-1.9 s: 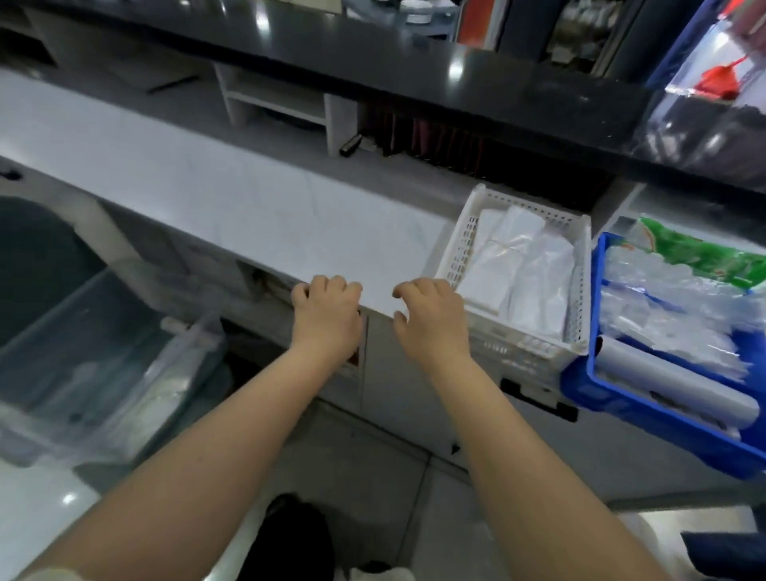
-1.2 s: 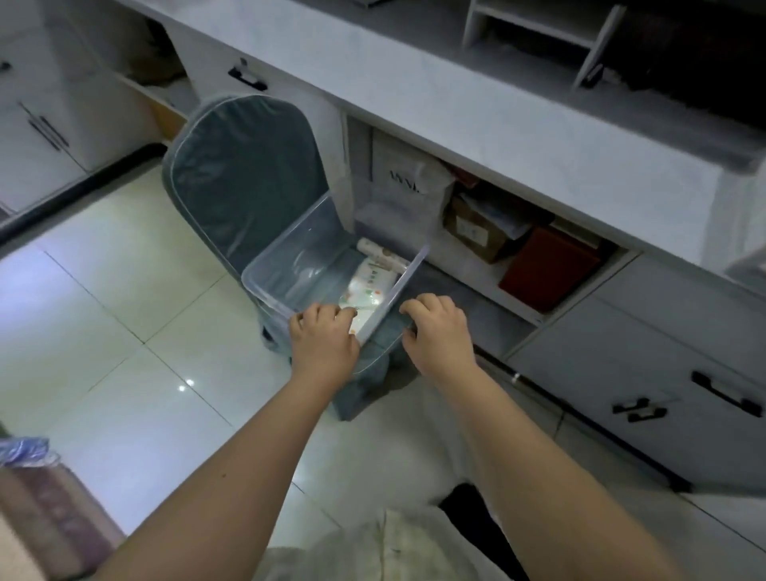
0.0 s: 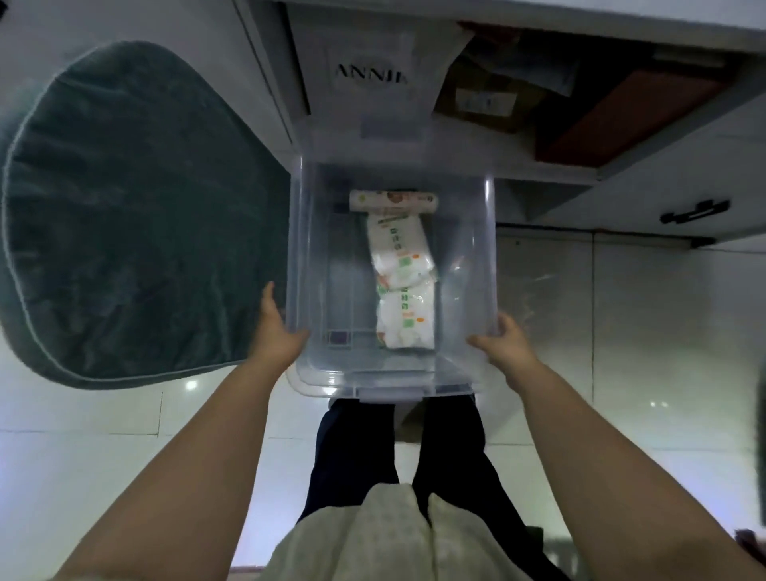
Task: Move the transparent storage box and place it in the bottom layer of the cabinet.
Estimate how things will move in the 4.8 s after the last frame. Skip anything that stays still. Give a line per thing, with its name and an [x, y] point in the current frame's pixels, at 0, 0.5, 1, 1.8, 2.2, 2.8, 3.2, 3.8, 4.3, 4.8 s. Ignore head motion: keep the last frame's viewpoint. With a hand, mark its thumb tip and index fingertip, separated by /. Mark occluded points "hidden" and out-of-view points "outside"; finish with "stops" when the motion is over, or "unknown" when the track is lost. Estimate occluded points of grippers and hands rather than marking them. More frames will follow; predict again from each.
transparent storage box: [393, 283] [431, 284] outside outside outside outside outside outside outside outside
left hand: [312, 328]/[270, 283] [340, 346]/[357, 286] [681, 370]/[730, 313] outside outside outside outside outside outside outside
right hand: [467, 338]/[484, 311] [532, 386]/[544, 324] outside outside outside outside outside outside outside outside

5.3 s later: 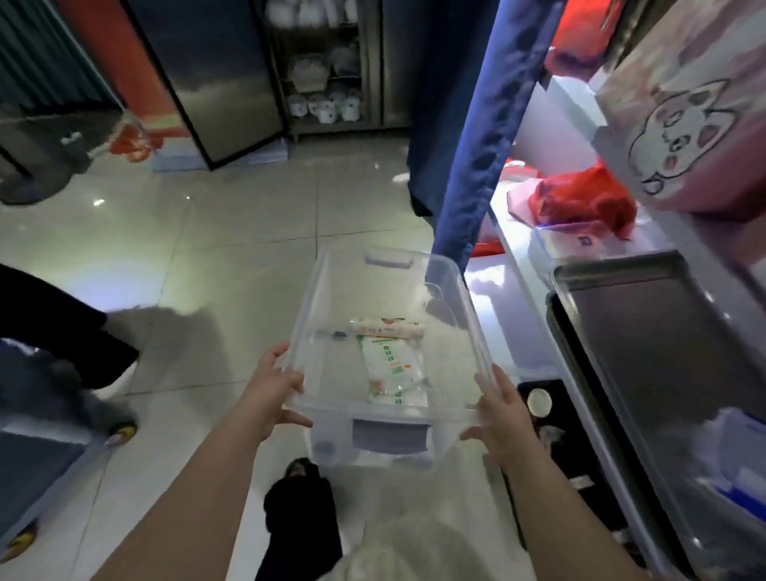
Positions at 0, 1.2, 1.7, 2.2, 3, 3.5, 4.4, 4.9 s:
transparent storage box: [388, 357] [465, 263] [465, 274] [478, 278] stops
clear plastic box lid: hidden [537, 372] [537, 372] [537, 372] [537, 372] [529, 367] [493, 345] [490, 336]
left hand: [300, 391]/[296, 347] [417, 229]/[440, 221] [433, 238]/[445, 238] [453, 241]/[463, 239] [537, 357]/[542, 359] [546, 376]/[542, 374] unknown
right hand: [474, 387]/[486, 364] [454, 318]/[487, 324] [441, 318]/[466, 321] [471, 323]/[488, 330] [482, 383]/[484, 383] [487, 385]/[490, 383] [468, 393]/[468, 401] [457, 375]/[462, 392]

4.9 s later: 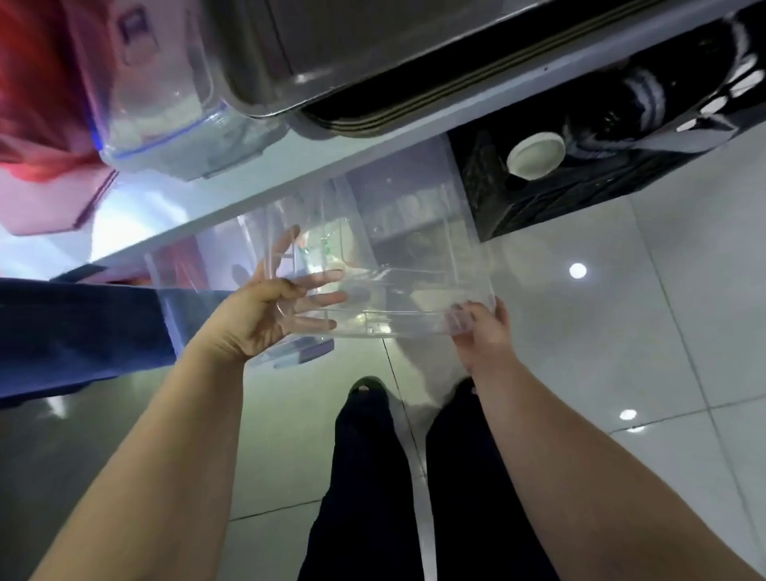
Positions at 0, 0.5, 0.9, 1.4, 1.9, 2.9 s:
clear plastic box lid: [377, 252] [331, 279] [262, 288] [278, 281] [261, 277] [260, 264]
left hand: [302, 296]/[303, 235] [207, 343]/[201, 308] [159, 358]/[155, 330] [187, 368]/[204, 376] [262, 393]/[232, 354] [250, 329]/[238, 303]
right hand: [462, 305]/[489, 293] [417, 329]/[453, 307] [336, 299]/[370, 266] [365, 310]/[371, 302] [292, 370]/[259, 310] [272, 320]/[258, 287]

